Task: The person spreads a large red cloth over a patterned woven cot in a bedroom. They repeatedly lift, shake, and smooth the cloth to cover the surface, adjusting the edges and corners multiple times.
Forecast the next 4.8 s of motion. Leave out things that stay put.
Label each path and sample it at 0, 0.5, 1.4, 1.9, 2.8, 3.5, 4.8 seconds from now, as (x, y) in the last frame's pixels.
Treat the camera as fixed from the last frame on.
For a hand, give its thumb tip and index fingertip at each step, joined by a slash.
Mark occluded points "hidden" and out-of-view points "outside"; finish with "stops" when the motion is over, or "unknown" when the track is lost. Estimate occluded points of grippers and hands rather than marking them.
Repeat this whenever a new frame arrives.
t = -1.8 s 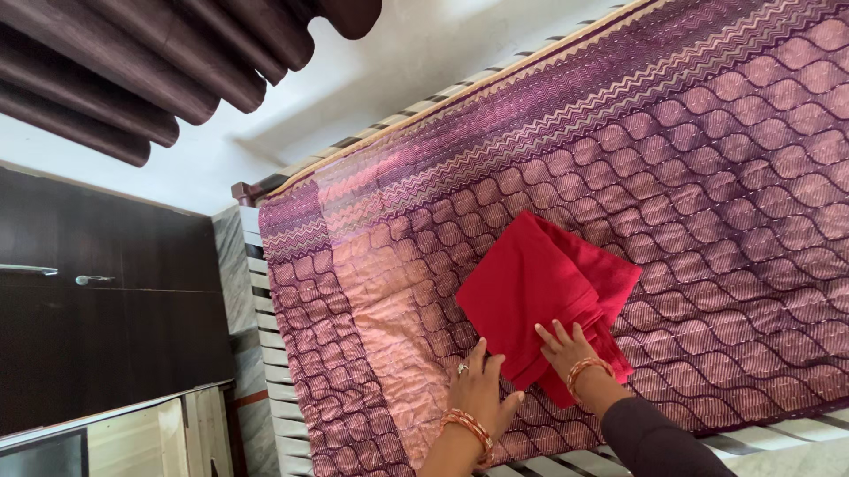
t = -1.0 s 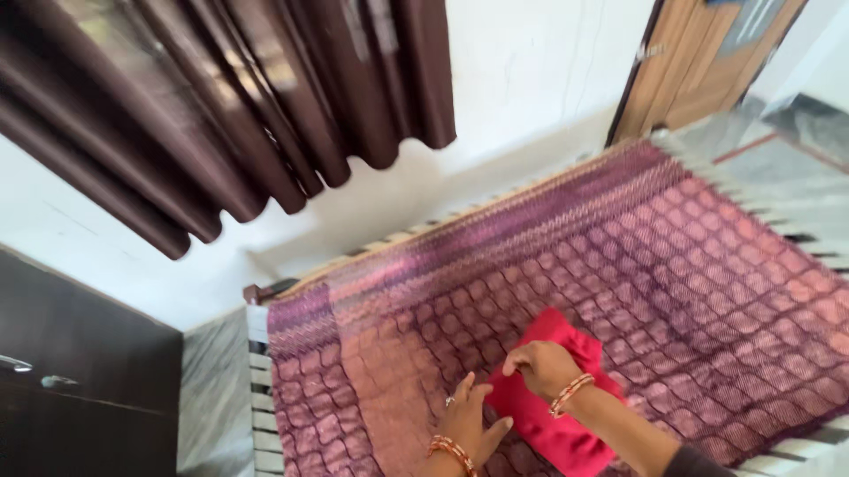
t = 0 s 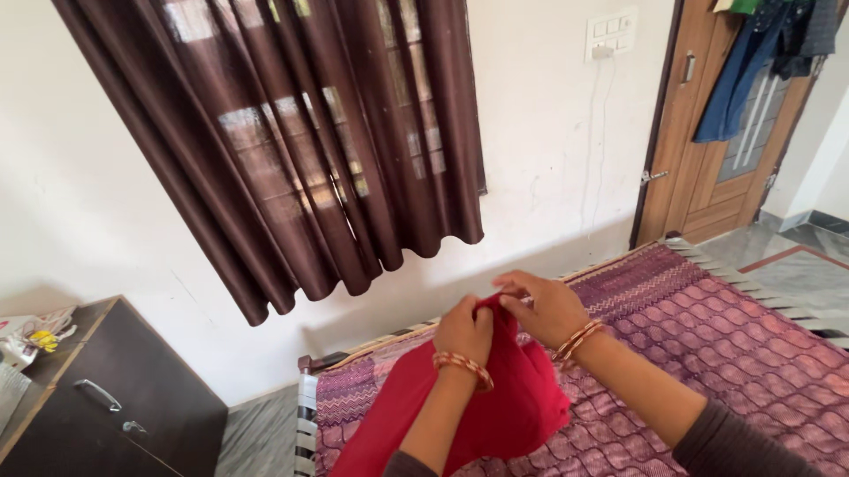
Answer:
red cloth: (491, 404) (556, 380) (540, 365) (504, 370) (516, 353) (540, 357) (566, 348)
left hand: (484, 305)/(482, 307) (495, 271)/(490, 290) (445, 293)/(452, 290) (502, 273)/(498, 260) (441, 268)/(439, 266) (512, 328)/(510, 312) (463, 360)/(463, 357)
right hand: (506, 298)/(500, 283) (529, 270)/(526, 274) (520, 251)/(530, 250) (521, 277)/(512, 273) (561, 270)/(570, 265) (532, 240)/(526, 245) (596, 213)/(583, 200)

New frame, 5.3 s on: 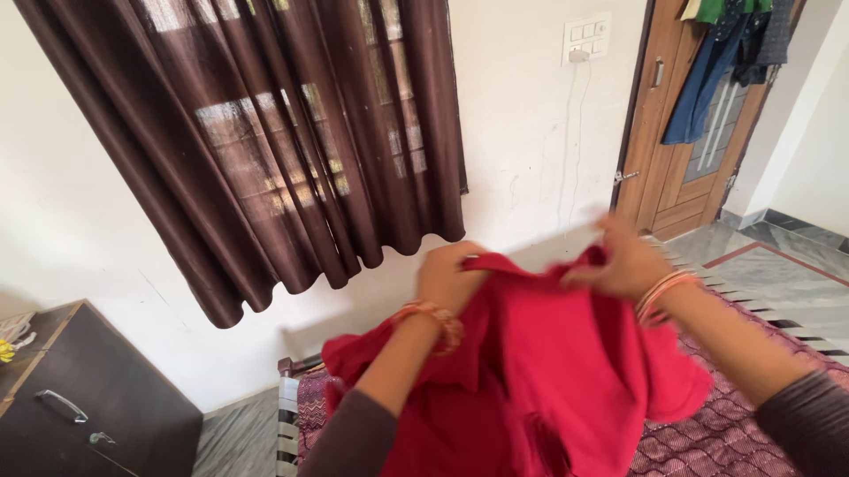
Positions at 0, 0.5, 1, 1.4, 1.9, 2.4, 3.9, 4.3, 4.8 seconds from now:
red cloth: (537, 371) (521, 402) (495, 382) (521, 415) (545, 380) (533, 445) (539, 413) (566, 369) (544, 299)
left hand: (491, 262)/(490, 256) (436, 357)/(446, 335) (388, 280)/(388, 268) (531, 288)/(512, 249) (397, 405)/(391, 402) (527, 324)/(520, 324) (517, 301)/(506, 289) (518, 361)/(514, 339) (317, 216)/(321, 199)
right hand: (568, 281)/(584, 228) (575, 293)/(561, 282) (627, 282)/(620, 250) (508, 294)/(507, 279) (704, 210)/(718, 222) (521, 354)/(514, 324) (537, 339)/(534, 284) (596, 243)/(583, 237) (742, 171)/(732, 172)

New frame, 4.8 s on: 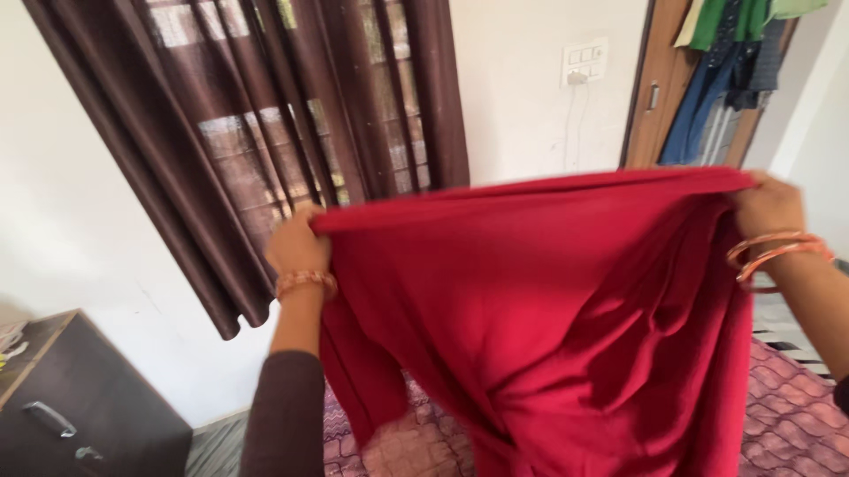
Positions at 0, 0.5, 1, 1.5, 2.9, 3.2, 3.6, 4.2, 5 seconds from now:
red cloth: (544, 311) (529, 297) (516, 340) (512, 430) (523, 467) stops
purple and pink patterned quilt: (783, 424) (783, 424) (783, 424) (783, 424) (783, 424) (783, 424) (783, 424) outside (393, 423)
left hand: (317, 231)/(322, 215) (252, 227)/(253, 214) (287, 273)/(289, 267) (466, 363)/(475, 338) outside outside outside outside outside
right hand: (734, 185)/(725, 186) (756, 151)/(758, 143) (687, 242)/(681, 217) (509, 365)/(494, 323) outside/(497, 420) outside outside outside outside

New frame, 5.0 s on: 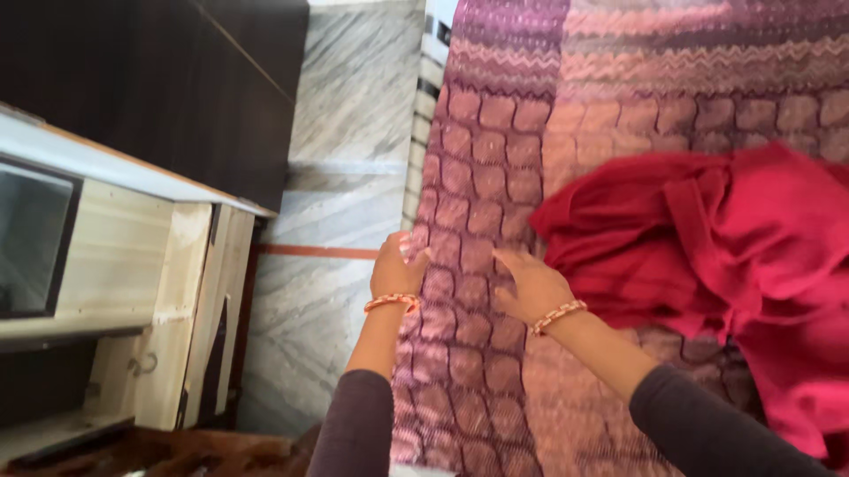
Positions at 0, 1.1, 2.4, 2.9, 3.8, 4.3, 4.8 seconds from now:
purple and pink patterned quilt: (610, 146) (604, 104) (574, 71) (611, 81) (759, 182) (759, 182) (797, 172)
left hand: (427, 252)/(403, 235) (428, 128)/(393, 122) (436, 73)/(412, 59) (427, 72)/(416, 66) (553, 149)/(554, 104) (829, 272)/outside (828, 334)/(816, 271)
right hand: (498, 292)/(497, 251) (512, 108)/(522, 80) outside (439, 27)/outside (690, 140)/(720, 115) outside outside

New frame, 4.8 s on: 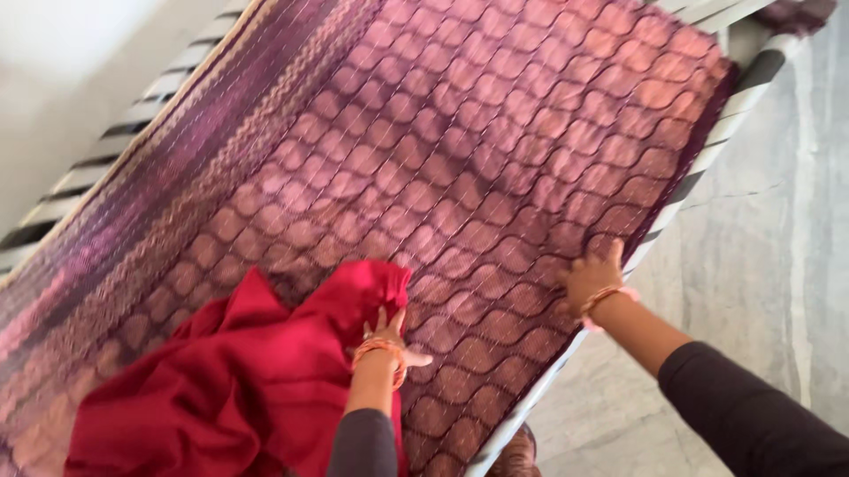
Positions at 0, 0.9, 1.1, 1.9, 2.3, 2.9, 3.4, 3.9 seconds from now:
purple and pink patterned quilt: (358, 225) (397, 107) (397, 107) (444, 82) (398, 104) (353, 140) (346, 153) (370, 154)
left hand: (428, 362)/(401, 308) (411, 198)/(354, 178) (427, 179)/(370, 157) (579, 119)/(503, 83) (562, 123)/(492, 92) (444, 109)/(372, 124) (462, 86)/(381, 99) (499, 17)/(417, 31)
right hand: (559, 313)/(559, 268) (552, 91)/(554, 47) (533, 95)/(541, 59) (712, 1)/(719, 2) outside/(685, 2) outside outside outside

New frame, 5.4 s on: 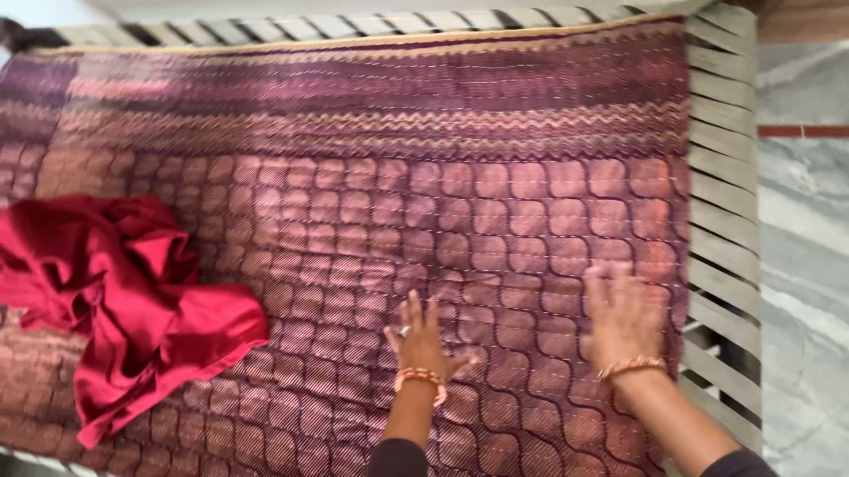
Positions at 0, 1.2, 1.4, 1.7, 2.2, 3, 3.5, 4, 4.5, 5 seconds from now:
red cloth: (119, 298) (145, 277) (139, 287) (110, 288) (34, 411) outside outside outside outside outside
left hand: (473, 362)/(431, 296) (151, 380)/(148, 374) (200, 375)/(196, 372) (243, 384)/(241, 374) outside unknown
right hand: (595, 325)/(593, 268) (228, 361)/(219, 316) (234, 383)/(226, 327) (232, 409)/(244, 360) outside unknown

